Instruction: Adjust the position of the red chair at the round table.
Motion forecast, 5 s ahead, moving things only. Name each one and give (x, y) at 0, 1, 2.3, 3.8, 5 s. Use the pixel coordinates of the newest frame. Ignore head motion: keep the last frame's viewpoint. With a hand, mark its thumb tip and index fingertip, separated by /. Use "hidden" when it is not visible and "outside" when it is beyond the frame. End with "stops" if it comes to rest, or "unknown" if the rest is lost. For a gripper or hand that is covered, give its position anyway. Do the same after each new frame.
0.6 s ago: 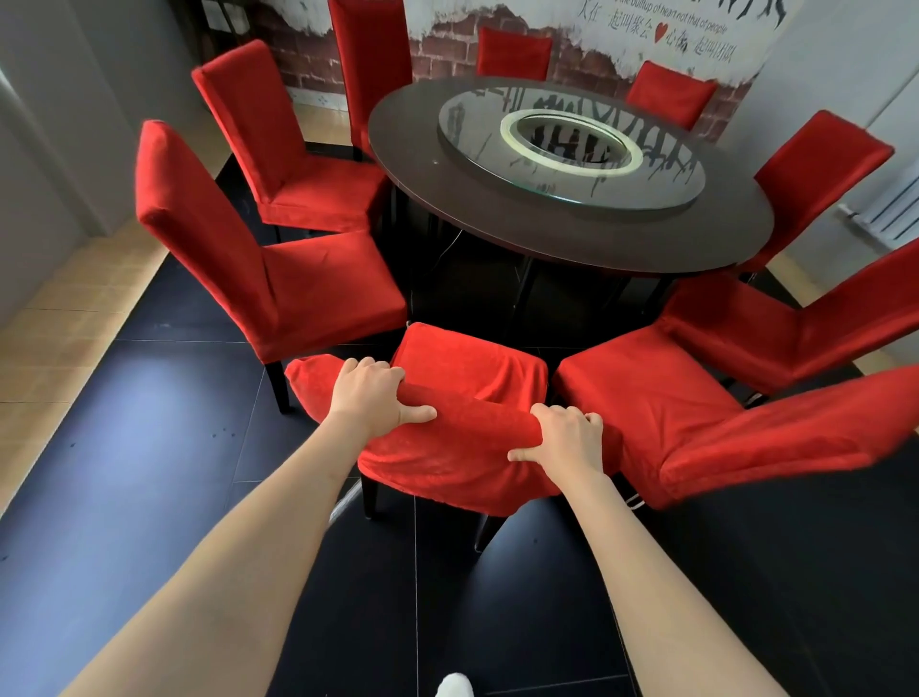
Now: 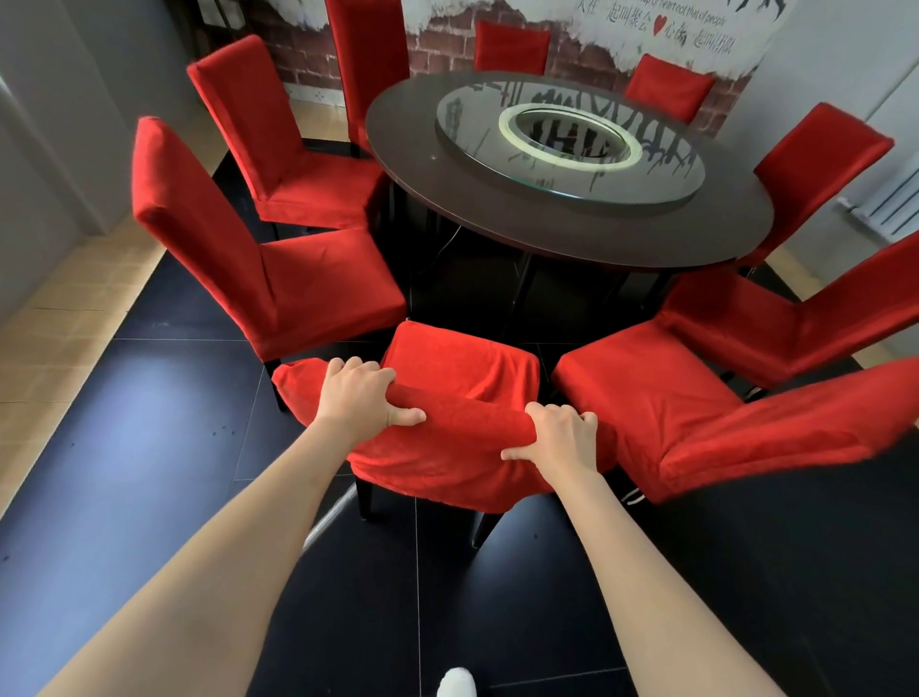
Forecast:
red chair with wrinkled cover: (449, 418) (438, 417) (439, 420) (777, 409) (777, 409)
left hand: (428, 410)/(384, 394) (408, 396)/(372, 378) (446, 380)/(429, 353) (856, 374)/(812, 364) (867, 399)/(811, 407)
right hand: (497, 446)/(529, 415) (479, 442)/(515, 411) (536, 436)/(595, 388) outside (918, 408)/(876, 361)

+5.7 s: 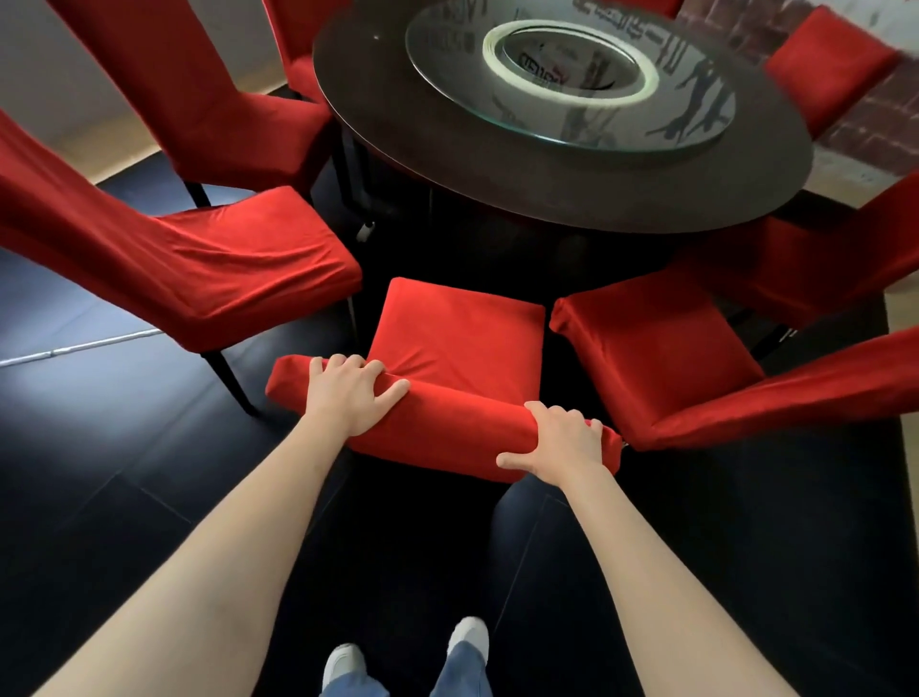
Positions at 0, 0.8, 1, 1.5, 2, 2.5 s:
left hand: (402, 378)/(378, 373) (431, 383)/(392, 383) (429, 389)/(389, 392) (435, 379)/(394, 383) (434, 400)/(393, 406) (434, 390)/(395, 385)
right hand: (493, 455)/(526, 404) (523, 448)/(547, 391) (522, 455)/(547, 401) (531, 444)/(550, 389) (534, 462)/(552, 407) (534, 448)/(552, 392)

